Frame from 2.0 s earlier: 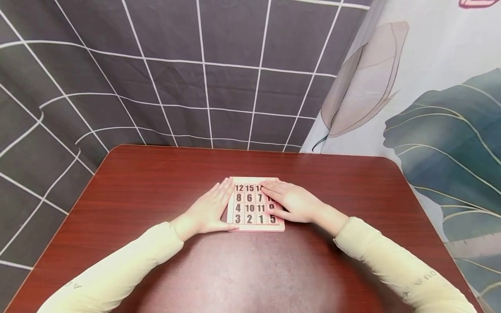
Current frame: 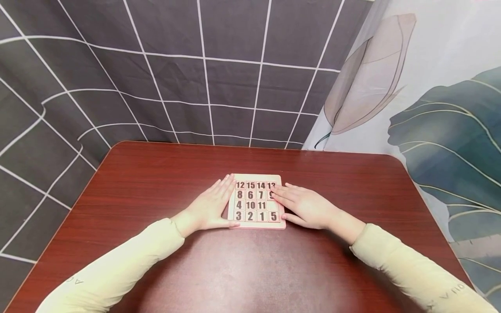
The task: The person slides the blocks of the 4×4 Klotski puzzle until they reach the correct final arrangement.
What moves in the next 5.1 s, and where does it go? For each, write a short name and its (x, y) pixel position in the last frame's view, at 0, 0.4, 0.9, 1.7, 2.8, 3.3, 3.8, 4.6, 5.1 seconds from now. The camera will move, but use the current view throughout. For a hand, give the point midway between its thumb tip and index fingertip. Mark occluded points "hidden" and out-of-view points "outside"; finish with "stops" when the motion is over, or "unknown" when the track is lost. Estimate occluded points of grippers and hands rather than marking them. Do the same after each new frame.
number 5 tile: (274, 217) (274, 217) (273, 216) (273, 206) (273, 205) (273, 205) (273, 205) hidden hidden
number 1 tile: (262, 217) (262, 217) (262, 217) (262, 217) (273, 217) hidden hidden hidden hidden
number 2 tile: (250, 217) (250, 217) (250, 217) (250, 217) (250, 217) (251, 216) (261, 217) hidden hidden
number 3 tile: (239, 217) (239, 217) (239, 217) (239, 217) (239, 217) (239, 217) (239, 217) (239, 217) (250, 216)
right hand: (280, 208) (280, 213) (284, 231) (278, 227) (285, 231) (264, 235) (270, 233) (249, 230) (258, 229)

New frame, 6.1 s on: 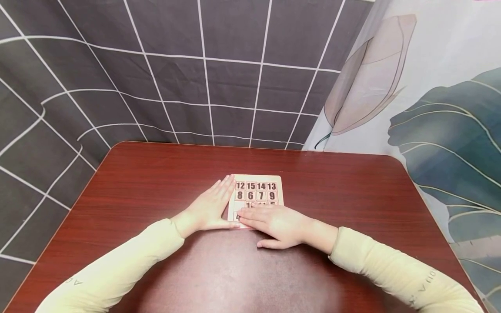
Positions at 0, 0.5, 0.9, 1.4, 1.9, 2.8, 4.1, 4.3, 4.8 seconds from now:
number 14 tile: (261, 186) (261, 186) (261, 186) hidden hidden hidden (260, 186) (253, 185) (251, 185)
right hand: (251, 232) (249, 210) (249, 221) (250, 207) (248, 200) (258, 201) (267, 200) (261, 201) (266, 199)

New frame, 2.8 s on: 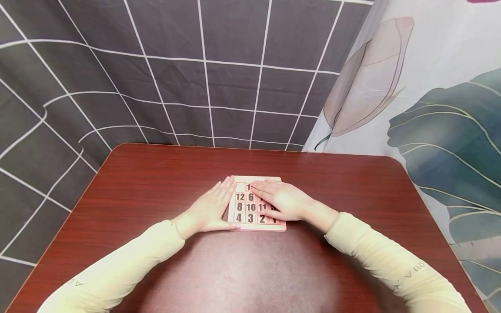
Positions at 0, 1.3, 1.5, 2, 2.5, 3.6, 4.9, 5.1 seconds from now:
number 5 tile: hidden (273, 207) (273, 207) (273, 207) (273, 207) (273, 207) (273, 197) (273, 197)
right hand: (258, 202) (267, 201) (261, 202) (266, 200) (276, 201) (281, 207) (280, 208) (281, 217)

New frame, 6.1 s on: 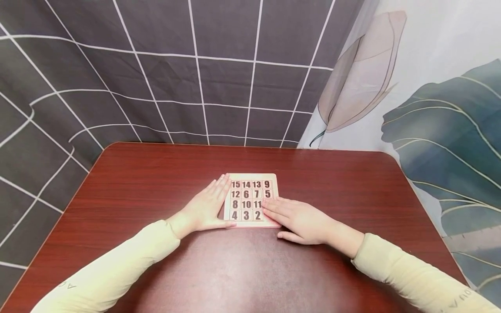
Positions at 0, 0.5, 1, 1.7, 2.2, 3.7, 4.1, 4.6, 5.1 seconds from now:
number 3 tile: (246, 216) (246, 216) (246, 216) (257, 216) hidden hidden hidden hidden hidden
number 8 tile: (235, 204) (235, 204) (235, 204) (235, 204) (235, 204) (235, 204) (235, 204) (235, 205) (235, 215)
right hand: (272, 224) (275, 231) (270, 233) (265, 232) (260, 230) (247, 224) (242, 222) (243, 221) (245, 229)

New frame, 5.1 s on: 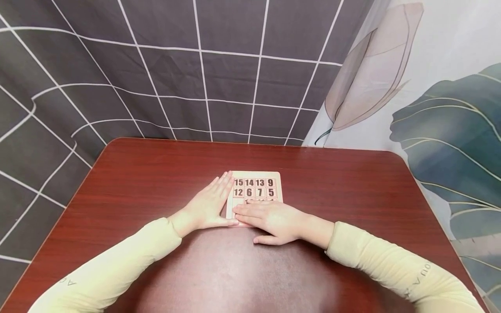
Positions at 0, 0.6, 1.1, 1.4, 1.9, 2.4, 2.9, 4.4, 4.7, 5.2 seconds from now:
number 13 tile: (260, 183) (260, 183) (260, 183) (260, 183) hidden hidden hidden (251, 184) stops
number 12 tile: (238, 192) (238, 192) (238, 202) stops
number 15 tile: (239, 183) (239, 183) (239, 183) (239, 187) (239, 190) stops
number 14 tile: (250, 183) (250, 183) (250, 183) (250, 183) (249, 183) (249, 183) (244, 183) (239, 183) stops
right hand: (247, 228) (247, 204) (248, 216) (248, 211) (247, 202) (256, 198) (252, 195) (258, 197) (275, 196) (274, 196)

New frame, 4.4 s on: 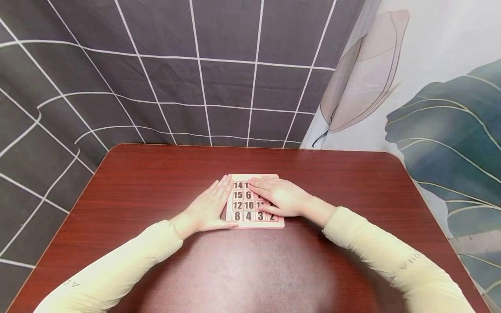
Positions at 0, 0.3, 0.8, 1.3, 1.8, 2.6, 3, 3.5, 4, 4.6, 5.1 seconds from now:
number 9 tile: hidden (269, 185) (264, 185) (259, 185) stops
number 1 tile: hidden (271, 205) (271, 205) (271, 205) (271, 205) (271, 205) (271, 205) (270, 195) stops
number 2 tile: (272, 217) (272, 217) (272, 217) (272, 217) (272, 217) (272, 217) (272, 217) (272, 217) (272, 216) (271, 206) (271, 205)
right hand: (257, 199) (274, 197) (273, 197) (271, 200) (278, 204) (278, 211) (280, 218) (278, 207) (281, 224) (279, 218) (273, 227)

